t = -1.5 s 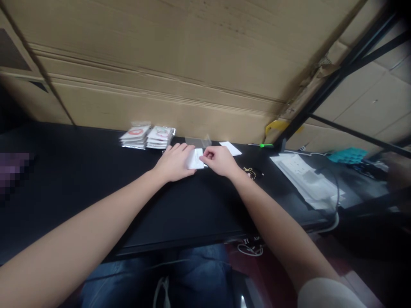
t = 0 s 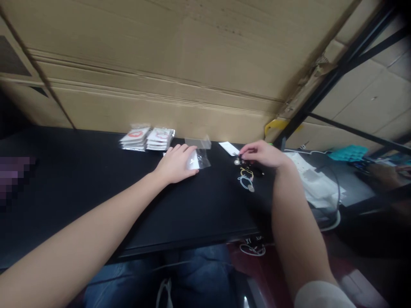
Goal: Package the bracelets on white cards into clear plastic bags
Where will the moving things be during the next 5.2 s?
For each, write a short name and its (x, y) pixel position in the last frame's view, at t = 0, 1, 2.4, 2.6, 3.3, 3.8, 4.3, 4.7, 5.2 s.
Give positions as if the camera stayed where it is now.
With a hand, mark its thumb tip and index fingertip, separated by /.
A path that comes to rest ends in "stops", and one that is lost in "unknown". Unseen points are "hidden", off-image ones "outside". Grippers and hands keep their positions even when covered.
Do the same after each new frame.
black bracelet with pearls: (241, 160) (217, 173) (217, 163) (210, 166) (204, 163) (200, 162) (198, 163) (195, 166) (194, 159)
left hand: (198, 169)/(197, 149) (194, 168)/(192, 148) (196, 172)/(198, 151) (198, 174)/(203, 153) (199, 173)/(203, 153) (200, 171)/(202, 151) (202, 169)/(202, 149) (200, 170)/(203, 150) (202, 162)/(190, 140)
right hand: (241, 159)/(237, 158) (209, 173)/(211, 170) (213, 165)/(214, 165) (207, 169)/(210, 171) (202, 164)/(203, 162) (201, 162)/(203, 160) (201, 160)/(201, 158) (203, 169)/(193, 167) (199, 158)/(198, 151)

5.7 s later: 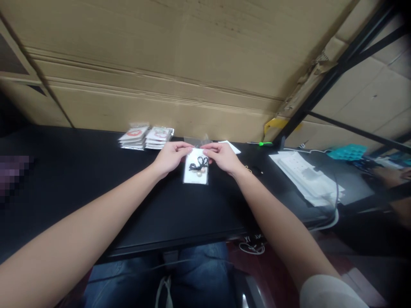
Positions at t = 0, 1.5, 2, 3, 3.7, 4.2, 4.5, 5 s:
clear plastic bag: (196, 166) (199, 146) (157, 131) stops
white card: (196, 167) (199, 146) (156, 131) stops
black bracelet with pearls: (199, 166) (200, 145) (156, 130) stops
clear plastic bag: hidden hidden hidden (202, 145) (200, 143) (197, 166) (203, 168) (198, 170)
white card: hidden hidden hidden (231, 143) (231, 137) (191, 138) (204, 153) (220, 156)
left hand: (193, 150)/(195, 150) (193, 157)/(193, 158) (193, 165)/(191, 170) (202, 149)/(198, 149) (199, 139)/(197, 143) (192, 144)/(194, 139) (195, 154)/(200, 154) (196, 170)/(200, 169)
right hand: (203, 153)/(199, 151) (207, 150)/(207, 153) (171, 127)/(175, 133) (232, 149)/(239, 145) (231, 143)/(239, 141) (196, 155)/(207, 126) (205, 147)/(204, 150) (226, 149)/(228, 153)

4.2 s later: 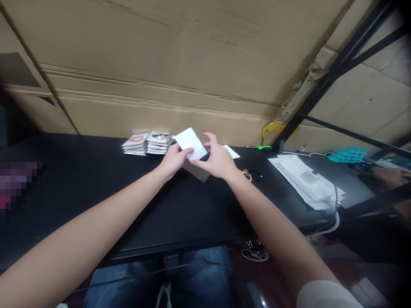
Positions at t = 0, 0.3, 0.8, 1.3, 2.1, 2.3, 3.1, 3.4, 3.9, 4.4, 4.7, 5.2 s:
clear plastic bag: (197, 170) (202, 173) (198, 175) (194, 172) (192, 169) (194, 168) (194, 165) (190, 177) (188, 175) (195, 166) stops
white card: (191, 144) (203, 157) (219, 160) (212, 159) (205, 165) (200, 166) (196, 165) (190, 177) (188, 175) (193, 167) stops
yellow cord bracelet: (247, 175) (247, 175) (247, 175) (247, 175) (247, 175) (247, 175) (247, 175) (247, 175) (247, 175) (247, 175) (240, 173) (230, 152)
left hand: (191, 149)/(194, 145) (195, 159)/(199, 159) (196, 174)/(199, 174) (199, 176)/(200, 167) (198, 181)/(198, 159) (201, 178)/(200, 159) (199, 168)/(197, 150) (190, 161)/(192, 166) (194, 162)/(193, 162) (197, 175)/(195, 151) (196, 174)/(194, 151) (196, 174)/(192, 150)
right hand: (196, 160)/(205, 132) (204, 152)/(203, 154) (225, 153)/(227, 157) (218, 153)/(218, 157) (212, 161)/(217, 165) (204, 164)/(211, 168) (202, 163)/(204, 168) (205, 169)/(204, 171) (202, 169)/(201, 171) (243, 169)/(244, 167) (240, 171)/(240, 171) (232, 151)/(229, 145)

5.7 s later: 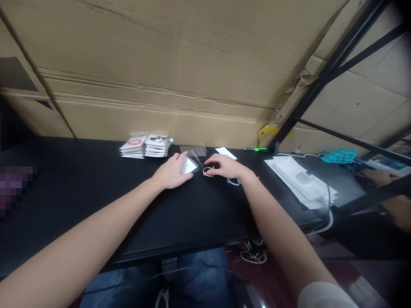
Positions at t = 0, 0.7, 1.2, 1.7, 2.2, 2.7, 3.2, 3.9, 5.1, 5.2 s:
clear plastic bag: (189, 165) (189, 165) (189, 164) (193, 168) (193, 181) (192, 183) (192, 167) (195, 172) (196, 145) (185, 143)
white card: (188, 166) (188, 166) (189, 165) (193, 169) (193, 181) (192, 184) (192, 168) (195, 173) (196, 145) (185, 143)
yellow cord bracelet: (209, 170) (211, 167) (204, 168) (203, 164) (198, 169) (195, 178) (192, 166) (195, 171) (195, 144) (185, 142)
left hand: (192, 174)/(188, 151) (192, 174)/(188, 151) (195, 172)/(189, 150) (200, 174)/(194, 151) (197, 170)/(200, 163) (199, 171)/(201, 170) (193, 160)/(194, 158) (186, 158)/(191, 157) (184, 155)/(188, 157) (189, 167)/(190, 172)
right hand: (209, 173)/(205, 165) (207, 171)/(209, 165) (200, 165)/(200, 168) (198, 164)/(199, 166) (197, 173)/(198, 167) (192, 179)/(193, 147) (206, 157)/(215, 134) (204, 159)/(199, 158) (203, 149)/(204, 153) (192, 144)/(197, 149)

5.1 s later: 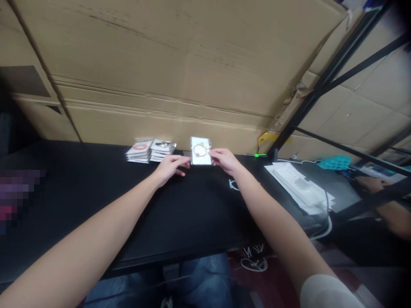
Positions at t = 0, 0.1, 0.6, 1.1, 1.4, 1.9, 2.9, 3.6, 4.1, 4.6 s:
clear plastic bag: (201, 151) (191, 149) (163, 143) stops
white card: (201, 151) (191, 149) (163, 143) stops
yellow cord bracelet: (201, 150) (191, 148) (164, 143) stops
clear plastic bag: hidden hidden (196, 156) (202, 168) (203, 169) (200, 158) (201, 157) (193, 173) (192, 171) (196, 172)
white card: hidden hidden (227, 160) (226, 158) (226, 158) (228, 155) (229, 153) (196, 154) (211, 169) (217, 171)
left hand: (190, 161)/(193, 162) (195, 172)/(195, 176) (199, 176)/(201, 170) (200, 173)/(198, 173) (201, 173)/(199, 174) (200, 161)/(197, 164) (202, 159)/(200, 162) (191, 160)/(196, 156) (190, 172)/(195, 165) (190, 177)/(200, 178)
right hand: (208, 154)/(209, 158) (197, 150)/(202, 154) (214, 142)/(214, 148) (225, 162)/(233, 162) (226, 162)/(232, 162) (229, 160)/(236, 156) (228, 159)/(235, 155) (197, 168)/(210, 138) (216, 162)/(215, 162) (221, 166)/(221, 166)

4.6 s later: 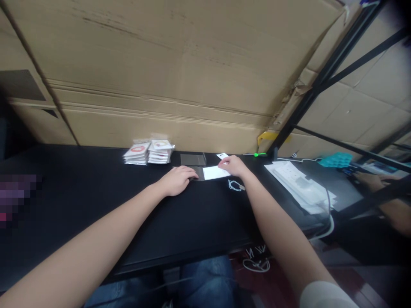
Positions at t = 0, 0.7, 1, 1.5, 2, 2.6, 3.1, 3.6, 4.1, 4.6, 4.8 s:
white card: (216, 172) (211, 174) (207, 174) (200, 177) (197, 177) (191, 178) (193, 176) stops
black cord bracelet: (253, 181) (253, 181) (253, 181) (253, 181) (253, 181) (253, 181) (253, 181) (251, 180) (249, 178) (212, 175) (208, 173)
left hand: (188, 178)/(199, 179) (191, 183)/(200, 178) (191, 184)/(202, 178) (199, 186)/(201, 162) (200, 186)/(202, 161) (201, 184)/(204, 160) (197, 184)/(201, 160) (196, 183)/(198, 161) (197, 184)/(199, 163) stops
right hand: (220, 167)/(220, 167) (214, 168)/(215, 169) (211, 167)/(211, 167) (201, 166)/(202, 165) (201, 168)/(203, 165) (196, 175)/(201, 170) (198, 170)/(200, 176) (221, 170)/(223, 174) (247, 180)/(245, 177) (216, 170)/(215, 173) (210, 169)/(211, 174)

